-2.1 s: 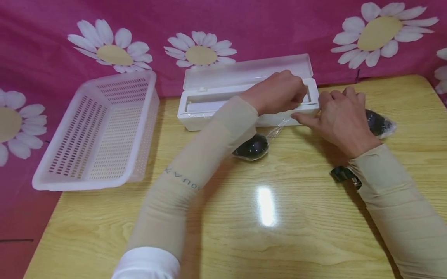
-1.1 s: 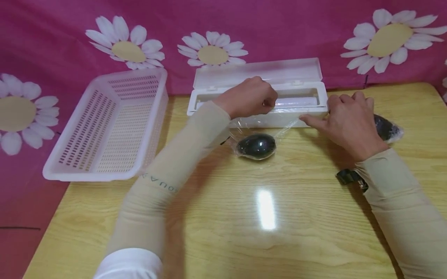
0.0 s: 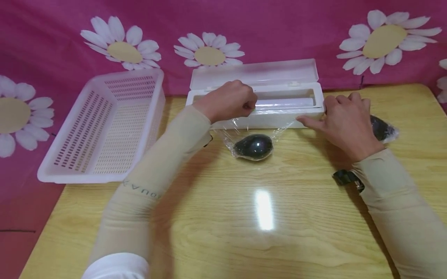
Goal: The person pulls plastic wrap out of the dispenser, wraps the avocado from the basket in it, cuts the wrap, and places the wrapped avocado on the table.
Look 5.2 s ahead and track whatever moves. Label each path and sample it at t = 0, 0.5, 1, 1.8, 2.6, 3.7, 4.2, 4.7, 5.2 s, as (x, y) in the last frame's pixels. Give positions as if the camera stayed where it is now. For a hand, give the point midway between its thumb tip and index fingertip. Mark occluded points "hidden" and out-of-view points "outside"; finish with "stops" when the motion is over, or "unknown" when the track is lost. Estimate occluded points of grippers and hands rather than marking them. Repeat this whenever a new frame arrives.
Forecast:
left hand: (247, 110) (230, 110) (211, 112) (191, 111) (197, 114) (245, 146) (252, 146) stops
right hand: (313, 120) (313, 120) (313, 120) (313, 121) (313, 121) (309, 133) (289, 128) (281, 129) (278, 133)

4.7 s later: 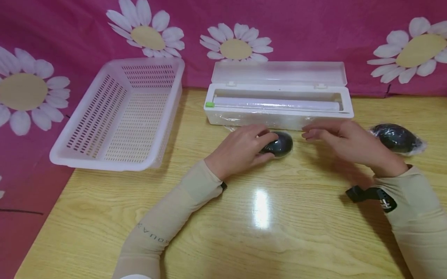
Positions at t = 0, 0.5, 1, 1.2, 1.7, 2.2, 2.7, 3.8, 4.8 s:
clear plastic wrap sheet: (275, 126) (280, 128) (280, 130) (278, 130) (278, 132) (276, 133) (277, 135) (274, 139) (264, 143)
left hand: (277, 147) (276, 148) (276, 148) (276, 148) (278, 147) (281, 145) (280, 149) (276, 148) (240, 126)
right hand: (305, 132) (300, 135) (303, 137) (301, 142) (295, 150) (292, 152) (295, 152) (279, 146) (288, 150)

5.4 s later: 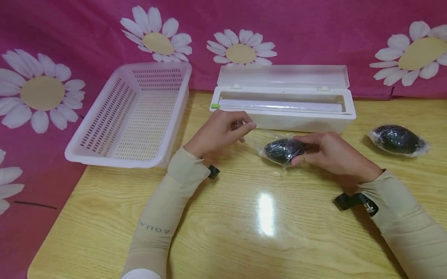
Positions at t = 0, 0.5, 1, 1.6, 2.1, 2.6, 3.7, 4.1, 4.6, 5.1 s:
clear plastic wrap sheet: (267, 145) (270, 144) (272, 143) (274, 142) (281, 144) (283, 146) (288, 154) (286, 153) (283, 150) (283, 150)
left hand: (255, 130) (264, 127) (263, 124) (268, 123) (282, 128) (275, 129) (279, 155) (281, 161) (283, 149) (281, 149)

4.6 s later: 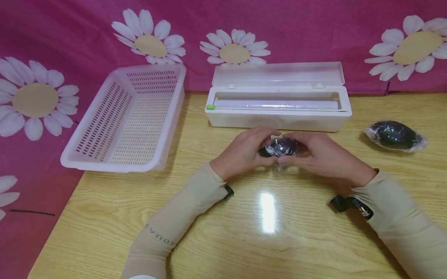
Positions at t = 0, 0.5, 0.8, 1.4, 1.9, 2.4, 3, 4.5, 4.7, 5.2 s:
left hand: (279, 149) (278, 148) (278, 149) (278, 148) (275, 144) (263, 143) (267, 141) (271, 145) stops
right hand: (280, 148) (280, 149) (279, 148) (278, 147) (279, 145) (281, 145) (280, 146) (291, 143) (288, 145) (288, 147)

